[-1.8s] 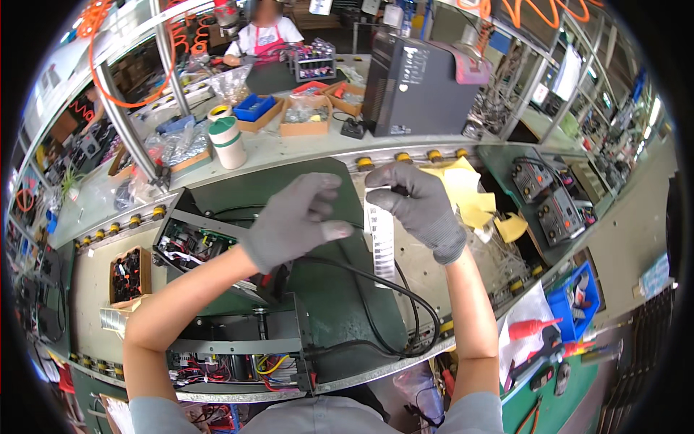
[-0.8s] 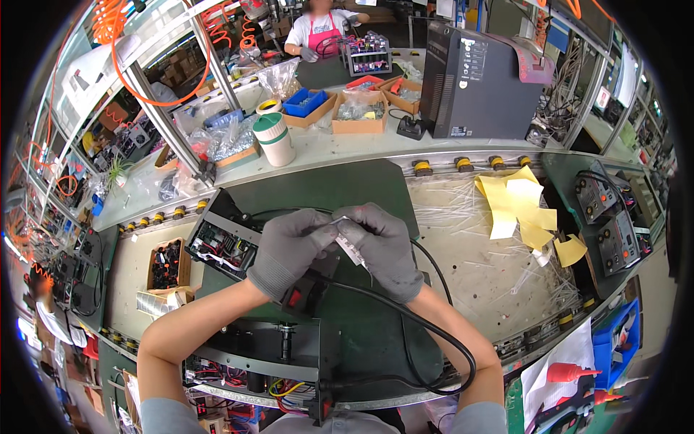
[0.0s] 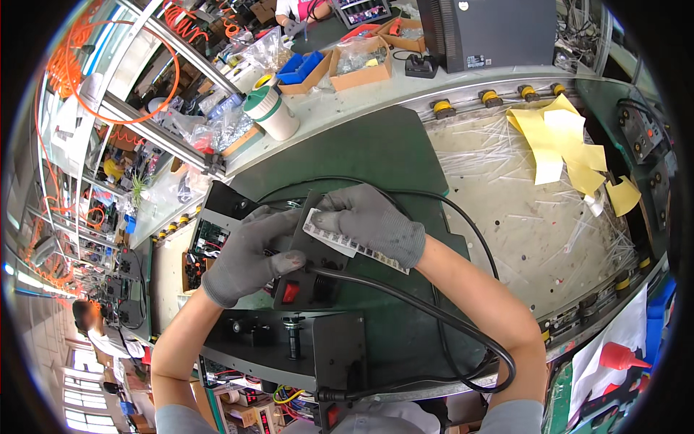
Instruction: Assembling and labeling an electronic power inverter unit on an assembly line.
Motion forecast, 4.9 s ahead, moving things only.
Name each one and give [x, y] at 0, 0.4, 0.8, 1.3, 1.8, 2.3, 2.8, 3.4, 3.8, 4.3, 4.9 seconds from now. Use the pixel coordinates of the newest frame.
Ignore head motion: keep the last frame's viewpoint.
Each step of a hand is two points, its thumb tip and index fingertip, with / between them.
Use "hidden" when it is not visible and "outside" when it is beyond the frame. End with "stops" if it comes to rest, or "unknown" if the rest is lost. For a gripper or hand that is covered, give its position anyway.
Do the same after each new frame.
white label strip: [354, 245] [350, 243] [343, 243] [330, 241] [329, 241] [343, 243] [345, 361] [397, 348] [331, 343] [325, 345] [318, 345]
open gray inverter unit with power cord: [266, 247] [266, 246] [267, 245] [266, 245] [267, 245] [264, 247] [270, 262] stops
left hand: [308, 266]/[306, 212] [309, 268]/[304, 217] [309, 266]/[306, 215] [309, 267]/[305, 216] [309, 266]/[305, 216] [306, 260]/[299, 212] [332, 421]/[323, 382] [328, 386]/[311, 344] [336, 412]/[311, 318] [340, 416]/[309, 320] [337, 415]/[306, 324]
right hand: [316, 220]/[316, 224] [313, 221]/[315, 225] [311, 221]/[315, 224] [311, 222]/[316, 224] [312, 221]/[320, 225] [323, 226]/[344, 229] [332, 427]/[353, 393] [374, 351]/[366, 340] [333, 348]/[330, 342] [331, 349]/[331, 344] [327, 350]/[329, 340]

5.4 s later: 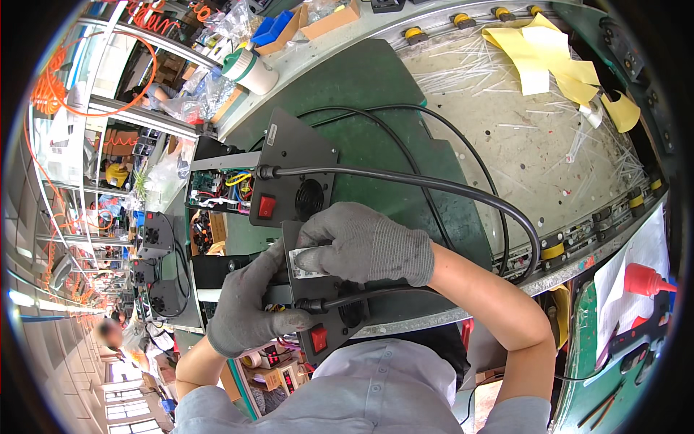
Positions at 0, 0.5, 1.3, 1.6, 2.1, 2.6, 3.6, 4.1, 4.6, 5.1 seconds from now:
white label strip: [306, 267] [326, 272] [510, 169] hidden hidden hidden hidden hidden hidden hidden
open gray inverter unit with power cord: [256, 180] [256, 180] [256, 180] [256, 180] [256, 180] [256, 180] [256, 180] [256, 180] [256, 180] [291, 192]
red glue squeeze bottle: [644, 280] [644, 280] [644, 280] [644, 280] [644, 280] hidden [222, 161] [212, 166] [163, 200] [197, 203]
left hand: [317, 334]/[288, 240] [321, 329]/[294, 232] [223, 200]/[218, 185] [220, 196]/[223, 184] [245, 223]/[251, 211] [234, 229]/[235, 203] [317, 222]/[319, 185] [318, 215]/[318, 185] [192, 232]/[191, 213] [232, 243]/[220, 206]
right hand: [307, 263]/[313, 255] [310, 265]/[334, 263] [536, 173]/[545, 160] [500, 160]/[506, 162] [630, 282]/[652, 313] unknown

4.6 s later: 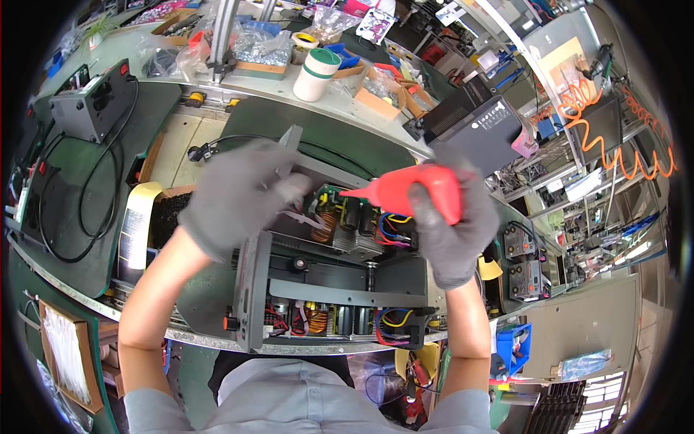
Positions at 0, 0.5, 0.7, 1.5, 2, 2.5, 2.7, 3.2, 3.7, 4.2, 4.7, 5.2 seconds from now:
open gray inverter unit with power cord: [334, 214] [323, 214] [322, 213] [335, 192] [342, 179] [338, 179] [336, 180] [330, 179] stops
red glue squeeze bottle: [412, 192] [327, 178] [321, 179] [358, 160] [345, 196] [339, 190] [359, 181] [316, 171] [350, 156] [350, 155] [356, 152] [363, 152]
left hand: [306, 200]/[300, 174] [269, 225]/[264, 174] [270, 226]/[261, 180] [288, 171]/[269, 159] [294, 149]/[279, 135] [292, 151]/[278, 136] [293, 146]/[277, 136] [291, 140]/[282, 136] [296, 130]/[282, 131] [295, 133]/[281, 133] stops
right hand: [413, 188]/[436, 159] [312, 182]/[315, 150] [308, 185]/[309, 154] [348, 164]/[358, 130] [340, 201]/[347, 172] [330, 192]/[331, 165] [352, 181]/[364, 148] [311, 178]/[319, 139] [356, 162]/[371, 127] [353, 157]/[369, 123] [361, 156]/[378, 122] [371, 152]/[388, 123]

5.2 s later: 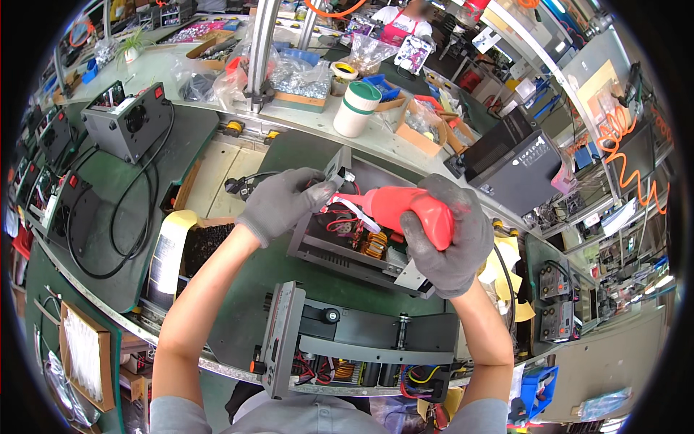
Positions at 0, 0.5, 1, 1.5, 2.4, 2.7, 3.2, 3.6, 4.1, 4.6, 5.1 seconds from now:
open gray inverter unit with power cord: [369, 226] [367, 234] [367, 237] [368, 233] [371, 221] [365, 228] [375, 274] stops
open gray inverter unit with power cord: [356, 349] [356, 349] [356, 349] [356, 349] [356, 349] [356, 349] [356, 349] [356, 349] [356, 349] [344, 332] [342, 335]
red glue squeeze bottle: [404, 212] [424, 204] [422, 197] [467, 219] [378, 225] [413, 248] [491, 391] [469, 383] [455, 395] [335, 390] [320, 378]
left hand: [333, 188]/[321, 182] [324, 203]/[315, 187] [320, 212]/[313, 191] [322, 200]/[318, 186] [329, 183]/[323, 177] [318, 204]/[313, 188] [378, 406]/[384, 389] [401, 413]/[409, 395] [333, 417]/[334, 407] [280, 389]/[257, 340] [281, 388]/[259, 342]
right hand: [412, 214]/[432, 185] [418, 209]/[452, 175] [415, 198]/[443, 167] [500, 220]/[510, 184] [377, 246]/[392, 210] [405, 275]/[439, 234] [511, 407]/[539, 373] [477, 384]/[502, 364] [457, 396]/[481, 378] [333, 383]/[327, 370] [313, 376]/[305, 360]

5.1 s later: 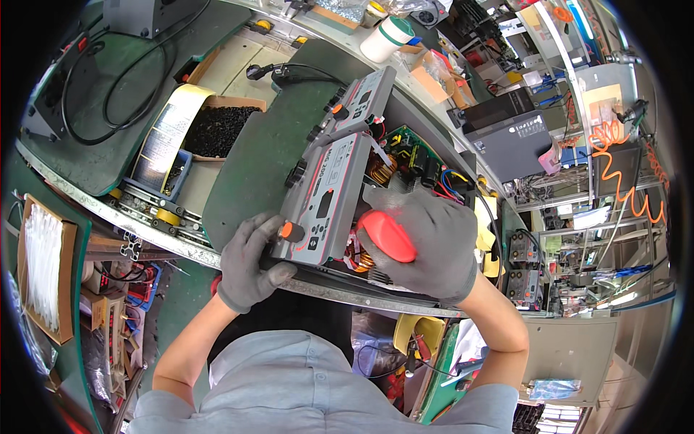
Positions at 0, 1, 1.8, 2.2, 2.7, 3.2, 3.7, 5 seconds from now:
open gray inverter unit with power cord: [367, 222] [394, 232] [404, 235] [371, 238] [374, 239] [374, 238] [376, 240] [380, 241]
red glue squeeze bottle: [385, 235] [433, 336] [400, 309] [391, 344] [341, 295] [381, 332] [374, 330] [392, 340]
left hand: [302, 275]/[278, 219] [342, 274]/[310, 217] [375, 291]/[334, 224] [288, 256]/[273, 198] [281, 260]/[267, 196] [275, 259]/[261, 197] [278, 258]/[262, 195] [280, 261]/[266, 199]
right hand: [369, 240]/[378, 205] [422, 361]/[461, 344] [389, 313]/[409, 309] [378, 364]/[415, 357] [330, 304]/[364, 297] [362, 358]/[415, 347] [359, 347]/[410, 347] [375, 355]/[403, 349]

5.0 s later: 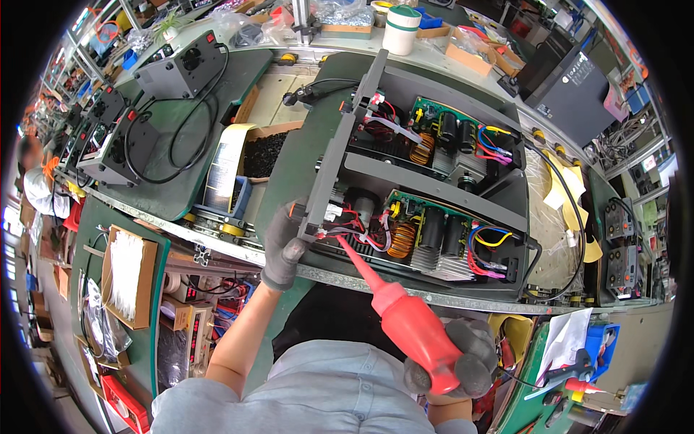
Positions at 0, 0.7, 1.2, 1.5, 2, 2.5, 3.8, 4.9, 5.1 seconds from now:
open gray inverter unit with power cord: [436, 136] [436, 136] [436, 136] [436, 136] [436, 136] [436, 136] [436, 136] [611, 198] [606, 204]
open gray inverter unit with power cord: [413, 222] [416, 220] [417, 217] [419, 214] [411, 208] [413, 221] [413, 221] [562, 258] [582, 267]
red glue squeeze bottle: [414, 331] [374, 276] [425, 292] [429, 282] [451, 262] [605, 289] [583, 338] stops
dark green conveyor pallet: [394, 170] [394, 170] [394, 170] [394, 170] [394, 170] [394, 170] [429, 172] [539, 208] [559, 213]
left hand: [301, 248]/[303, 201] [301, 251]/[306, 202] [300, 250]/[304, 202] [301, 249]/[303, 199] [299, 249]/[306, 203] [327, 105]/[322, 76] [277, 162]/[286, 158] [452, 227]/[455, 207] [405, 185]/[410, 163]
right hand: [392, 348]/[424, 343] [371, 292]/[399, 279] [403, 331]/[466, 302] [414, 318]/[474, 283] [447, 280]/[508, 243] [617, 325]/[609, 292] [528, 243]/[522, 245] [491, 310]/[503, 306] [475, 253]/[484, 245]

